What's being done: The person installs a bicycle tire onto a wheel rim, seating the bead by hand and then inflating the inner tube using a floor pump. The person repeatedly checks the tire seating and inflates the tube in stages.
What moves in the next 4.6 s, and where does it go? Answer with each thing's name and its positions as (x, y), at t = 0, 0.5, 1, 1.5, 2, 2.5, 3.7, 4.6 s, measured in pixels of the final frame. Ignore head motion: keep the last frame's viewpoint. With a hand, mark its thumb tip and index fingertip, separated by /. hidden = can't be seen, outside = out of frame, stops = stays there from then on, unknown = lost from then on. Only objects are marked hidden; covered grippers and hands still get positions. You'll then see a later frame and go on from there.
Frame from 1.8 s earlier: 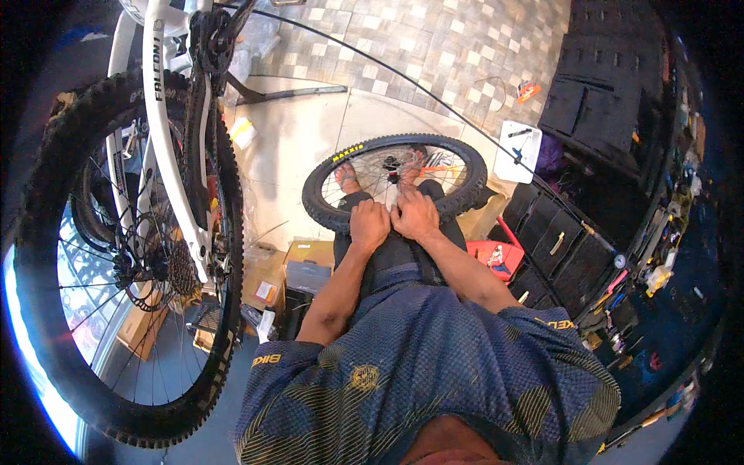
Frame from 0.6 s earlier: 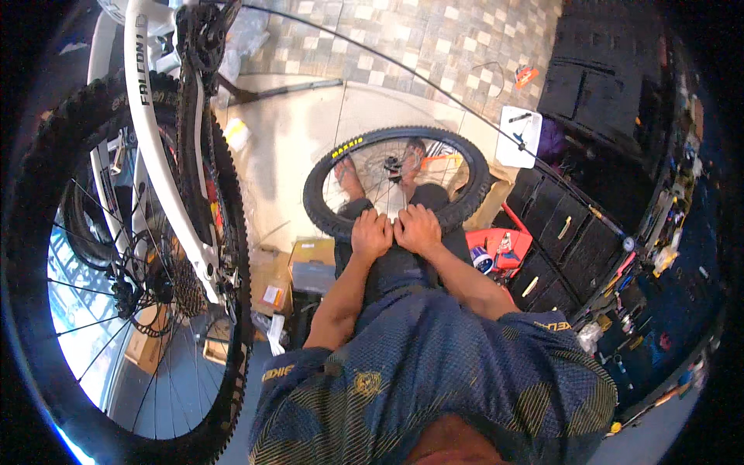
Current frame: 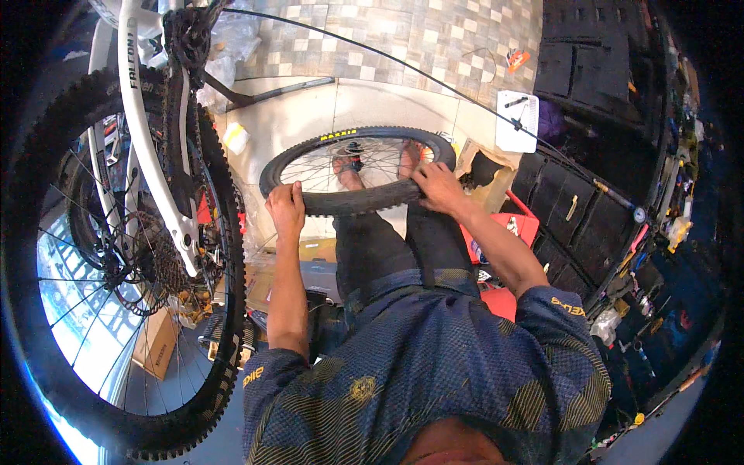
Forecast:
bicycle wheel with black Maxxis tire: (357, 170) (374, 166) (378, 165) (378, 158) (382, 172) (352, 151) (374, 124) (348, 119)
left hand: (300, 185)/(298, 190) (370, 180)/(363, 177) (379, 197)/(373, 195) (386, 199)/(375, 196) (372, 215)/(364, 210) (271, 142)/(263, 137) (357, 90)/(324, 79) (299, 114)/(283, 122)
right hand: (423, 200)/(414, 176) (381, 203)/(386, 180) (396, 193)/(406, 193) (397, 190)/(406, 189) (389, 211)/(399, 203) (429, 170)/(430, 141) (528, 173)/(537, 175) (635, 203)/(630, 197)

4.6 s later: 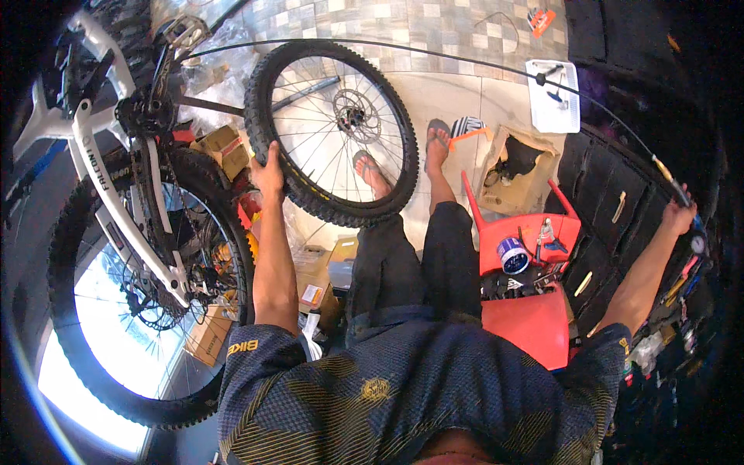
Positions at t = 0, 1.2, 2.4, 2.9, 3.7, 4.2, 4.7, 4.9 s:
bicycle wheel with black Maxxis tire: (332, 131) (335, 166) (329, 161) (329, 159) (327, 156) (328, 153) stops
tire inflator with gauge and air hose: (697, 243) (349, 199) (335, 199) (337, 198) (333, 187) (335, 185) stops
left hand: (274, 143)/(269, 149) (288, 190)/(303, 186) (281, 175)/(312, 169) (285, 171)/(313, 167) (306, 162)/(279, 167) (307, 162)/(282, 163) stops
right hand: (694, 200)/(689, 190) (379, 203)/(381, 186) (373, 208)/(374, 193) (376, 203)/(376, 191) (369, 191)/(363, 169) (373, 192)/(362, 166) stops

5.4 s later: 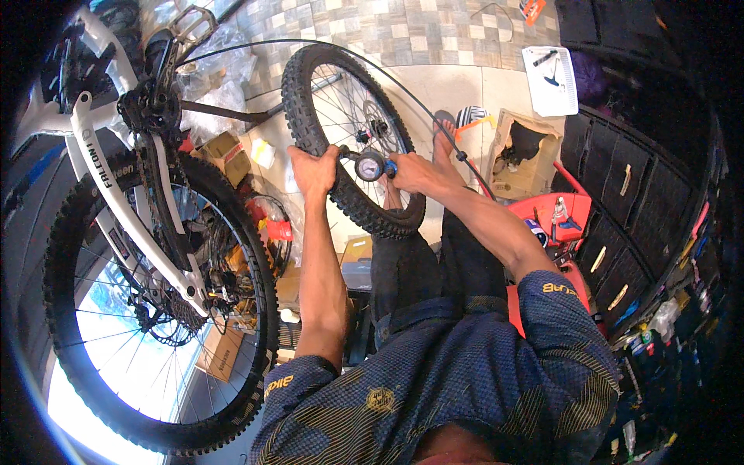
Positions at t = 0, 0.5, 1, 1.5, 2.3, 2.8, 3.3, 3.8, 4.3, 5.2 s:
bicycle wheel with black Maxxis tire: (353, 141) (354, 140) (355, 139) (355, 139) (354, 141) (354, 141) (355, 141) (358, 139) (370, 135) (370, 137)
tire inflator with gauge and air hose: (369, 169) (369, 168) (370, 168) (368, 166) (367, 166) (366, 168) (367, 168) (369, 167) (514, 97) (664, 196)
left hand: (332, 148)/(304, 152) (332, 148)/(305, 152) (336, 147)/(306, 152) (331, 147)/(304, 151) (332, 147)/(302, 151) (331, 150)/(300, 154) (331, 151)/(304, 155) (333, 148)/(305, 153) (327, 123)/(291, 122) (362, 137)/(325, 115)
right hand: (397, 178)/(386, 156) (397, 177)/(386, 156) (398, 175)/(388, 155) (395, 173)/(389, 158) (397, 173)/(391, 161) (398, 176)/(387, 158) (399, 175)/(389, 158) (398, 174)/(390, 158) (521, 119)/(533, 103) (661, 172)/(652, 184)

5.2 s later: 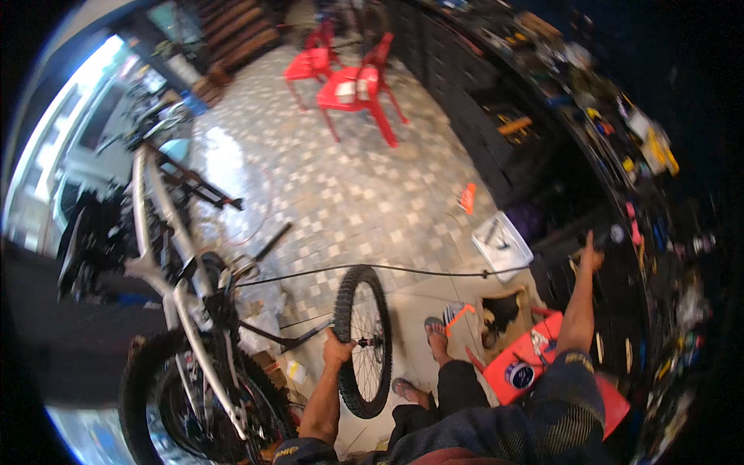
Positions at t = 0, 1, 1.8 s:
bicycle wheel with black Maxxis tire: (363, 341) (244, 372) (316, 334)
tire inflator with gauge and air hose: (615, 234) (614, 272) hidden
left hand: (356, 341)/(332, 331) outside/(164, 447) (185, 367)/(207, 350)
right hand: (588, 227)/(596, 241) (502, 270)/(458, 275) (594, 177)/(558, 168)

